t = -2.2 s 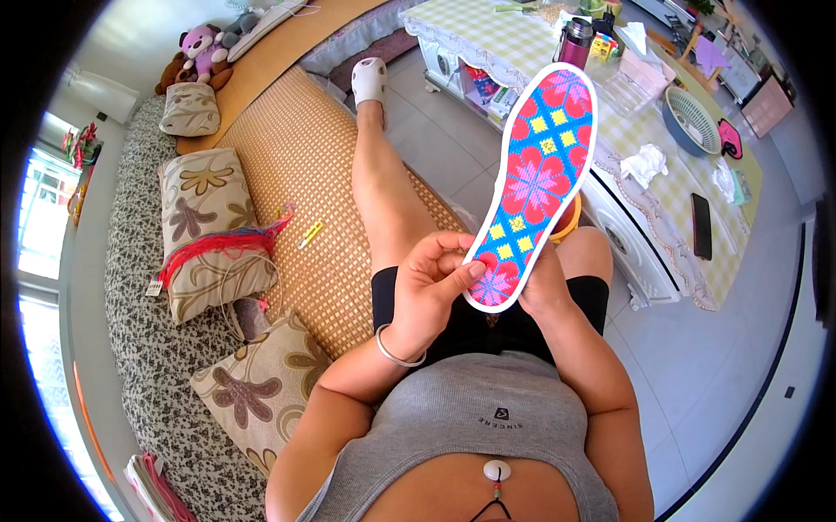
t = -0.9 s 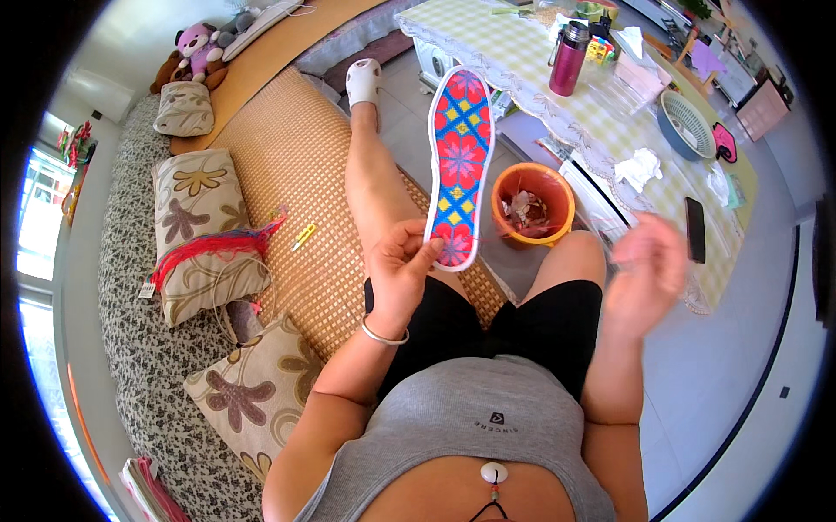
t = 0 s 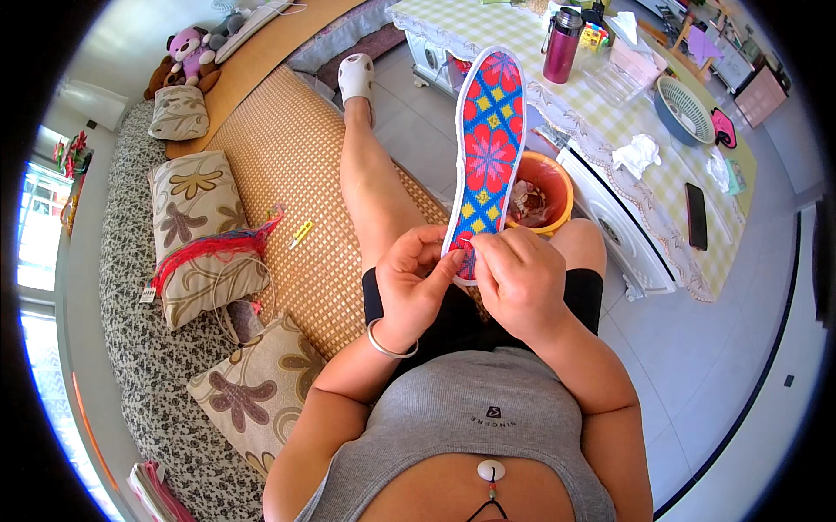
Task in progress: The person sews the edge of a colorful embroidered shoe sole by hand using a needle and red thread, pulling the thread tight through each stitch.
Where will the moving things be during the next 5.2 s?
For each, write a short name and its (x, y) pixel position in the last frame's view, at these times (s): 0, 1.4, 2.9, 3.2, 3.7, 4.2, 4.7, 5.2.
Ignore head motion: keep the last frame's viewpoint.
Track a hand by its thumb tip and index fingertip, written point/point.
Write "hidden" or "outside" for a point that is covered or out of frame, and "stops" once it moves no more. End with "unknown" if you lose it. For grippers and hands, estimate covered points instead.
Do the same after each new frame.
colorful embroidered insole: (489, 159) (523, 174) (333, 161) (342, 160) (359, 164) (360, 164) (462, 159) (524, 180)
needle with red thread: (466, 241) hidden (620, 209) (557, 203) (439, 247) (440, 251) hidden hidden
left hand: (460, 255)/(455, 233) (462, 254)/(460, 233) (351, 237)/(362, 203) (391, 226)/(408, 209) (418, 237)/(430, 232) (419, 238)/(434, 232) (440, 250)/(450, 234) (461, 263)/(458, 244)
right hand: (480, 258)/(482, 248) (499, 233)/(483, 222) (635, 207)/(632, 207) (574, 203)/(570, 199) (466, 251)/(464, 246) (465, 255)/(464, 253) (467, 254)/(464, 242) (495, 239)/(486, 220)

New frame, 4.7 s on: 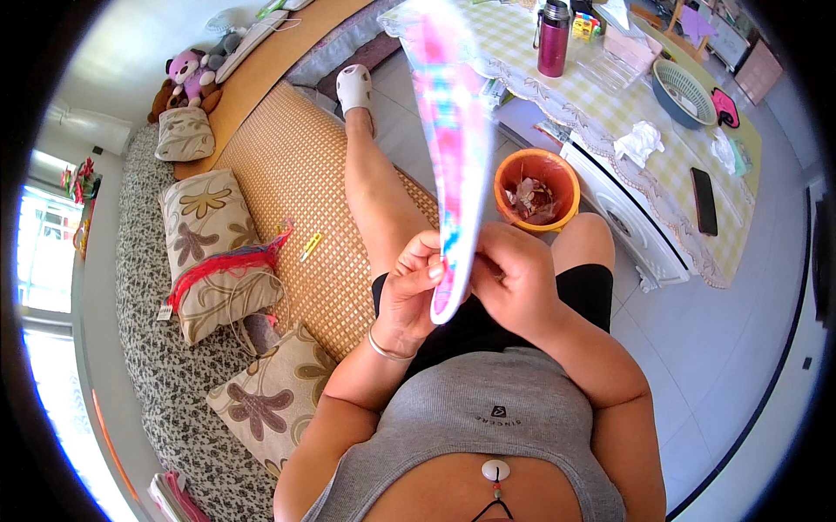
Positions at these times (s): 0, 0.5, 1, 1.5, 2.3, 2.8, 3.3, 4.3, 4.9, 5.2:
colorful embroidered insole: (456, 163) (520, 180) (493, 171) (481, 174) (467, 159) (468, 161) (483, 167) (355, 156) (370, 168) (371, 168)
needle with red thread: hidden hidden hidden (457, 269) (467, 245) (466, 249) (517, 232) (602, 204) (431, 252) (428, 258)
left hand: (440, 255)/(449, 238) (462, 267)/(458, 248) (459, 261)/(456, 237) (469, 249)/(463, 232) (461, 252)/(449, 231) (464, 256)/(452, 233) (463, 256)/(454, 241) (369, 248)/(371, 215) (405, 239)/(423, 227) (405, 244)/(426, 228)
right hand: (466, 257)/(461, 246) (495, 241)/(486, 222) (517, 225)/(517, 217) (493, 273)/(487, 259) (483, 260)/(483, 245) (478, 264)/(481, 252) (470, 263)/(472, 244) (642, 180)/(634, 171) (455, 255)/(453, 249) (452, 265)/(451, 253)

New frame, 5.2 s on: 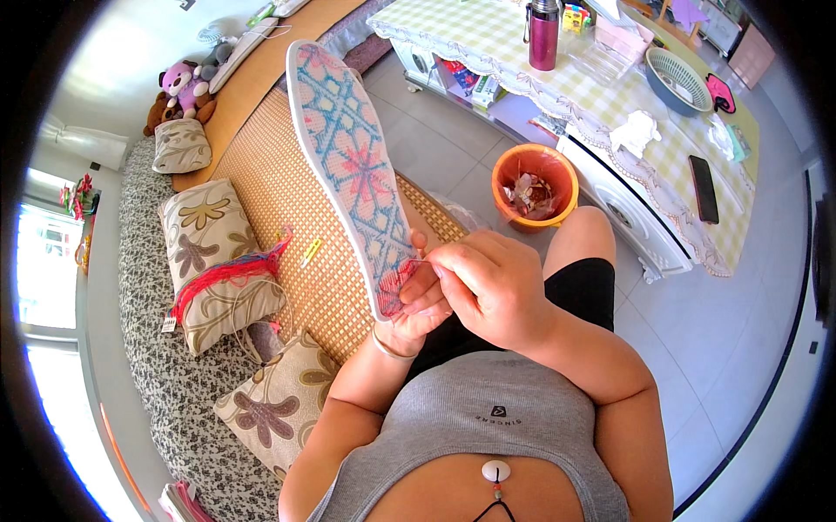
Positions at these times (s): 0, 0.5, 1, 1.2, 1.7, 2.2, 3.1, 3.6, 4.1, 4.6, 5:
colorful embroidered insole: (359, 175) (440, 164) (453, 161) (476, 160) (419, 157) (448, 155) (474, 162) (464, 161) (397, 161) (399, 173) (394, 174)
needle with red thread: (421, 262) (432, 261) (443, 260) (448, 260) (565, 201) (445, 248) (454, 252) (458, 254) (517, 244) (491, 274) (472, 279)
left hand: (398, 249)/(418, 232) (424, 268)/(431, 237) (446, 258)/(436, 232) (454, 257)/(447, 233) (419, 245)/(408, 226) (439, 254)/(429, 232) (450, 258)/(444, 245) (434, 256)/(423, 240) (404, 254)/(390, 235) (401, 262)/(387, 243) (397, 262)/(383, 245)
right hand: (445, 268)/(442, 257) (455, 261)/(451, 245) (479, 242)/(481, 235) (469, 265)/(470, 252) (590, 207)/(592, 190) (467, 260)/(464, 245) (458, 255)/(454, 240) (469, 254)/(474, 247) (519, 241)/(517, 243) (498, 273)/(497, 272) (480, 279)/(478, 277)

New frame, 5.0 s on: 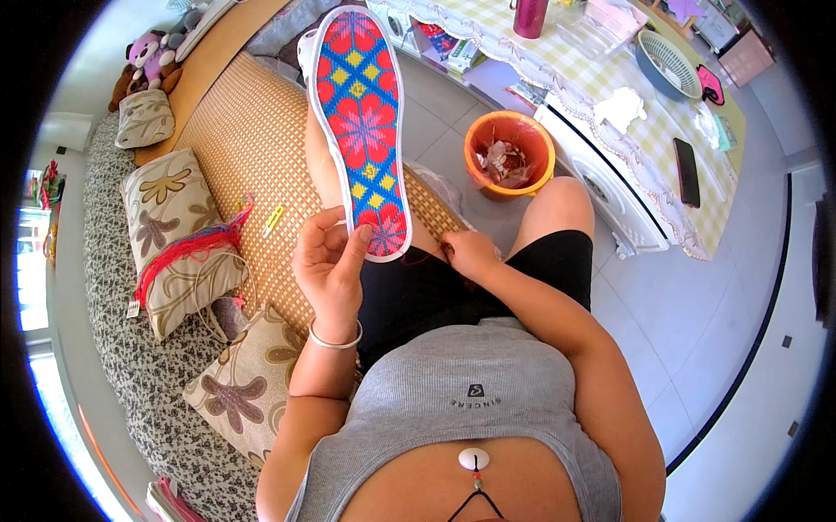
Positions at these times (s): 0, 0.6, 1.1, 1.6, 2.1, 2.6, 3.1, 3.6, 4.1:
colorful embroidered insole: (364, 132) (385, 131) (439, 151) (396, 150) (381, 128) (403, 129) (410, 129) (444, 132) (430, 133)
needle with red thread: (443, 248) (494, 188) (524, 196) (514, 208) (428, 232) (427, 229) (425, 229) hidden hidden
left hand: (365, 229)/(350, 211) (384, 220)/(375, 202) (420, 240)/(416, 222) (395, 244)/(385, 225) (403, 239)/(386, 212) (415, 239)/(401, 213) (420, 242)/(405, 214) (422, 241)/(412, 226) (412, 239)/(409, 222)
right hand: (451, 248)/(450, 246) (514, 186)/(513, 178) (538, 195)/(536, 188) (525, 204)/(523, 199) (443, 235)/(441, 229) (450, 234)/(451, 231) (450, 238)/(452, 237) (429, 239)/(429, 223) (451, 215)/(439, 208)

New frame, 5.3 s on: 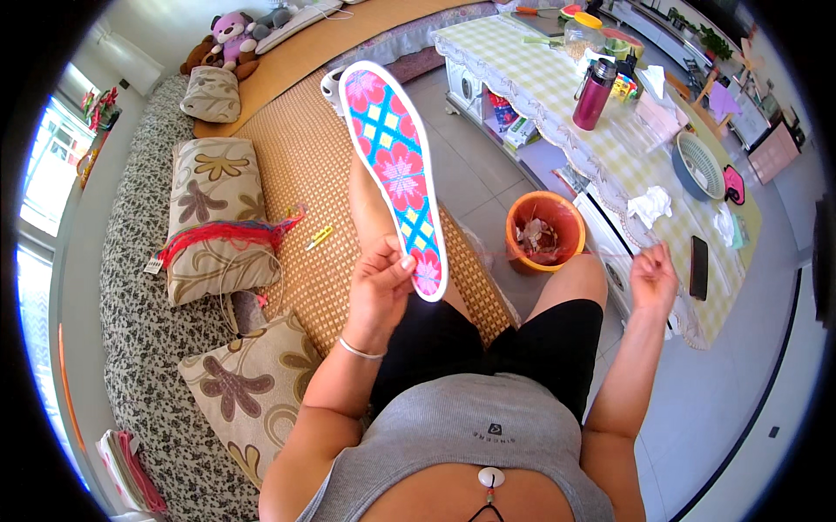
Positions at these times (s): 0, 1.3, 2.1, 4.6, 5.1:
colorful embroidered insole: (400, 179) (398, 207) (504, 211) (480, 202) (481, 203)
needle with red thread: (635, 257) (452, 286) hidden (480, 279) (481, 280)
left hand: (418, 258)/(418, 250) (414, 261)/(443, 278) (471, 287)/(473, 273) (467, 286)/(461, 270) (467, 287)/(461, 271)
right hand: (660, 244)/(657, 240) (471, 294)/(475, 286) (496, 277)/(489, 263) (497, 290)/(500, 279) (497, 292)/(500, 281)

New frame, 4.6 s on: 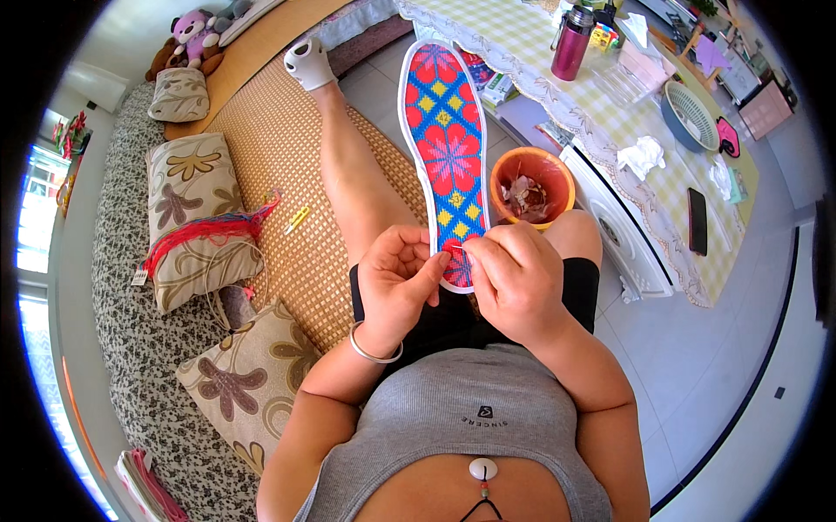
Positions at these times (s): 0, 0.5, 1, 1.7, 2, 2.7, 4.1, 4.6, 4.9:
colorful embroidered insole: (449, 162) (450, 163) (453, 163) (458, 161) (456, 159) (477, 190) (354, 174) (418, 163) (443, 161)
needle with red thread: (456, 248) (457, 249) (459, 248) (459, 253) (457, 244) hidden (417, 259) hidden hidden
left hand: (443, 256)/(435, 239) (443, 257)/(436, 240) (444, 255)/(437, 240) (452, 259)/(444, 246) (449, 255)/(442, 244) (447, 260)/(445, 246) (393, 276)/(411, 246) (420, 261)/(429, 243) (432, 255)/(428, 240)
right hand: (477, 258)/(477, 246) (476, 260)/(478, 248) (476, 260)/(477, 247) (470, 266)/(471, 252) (469, 266)/(468, 245) (478, 231)/(465, 226) (442, 263)/(441, 258) (449, 260)/(448, 248) (462, 246)/(458, 233)

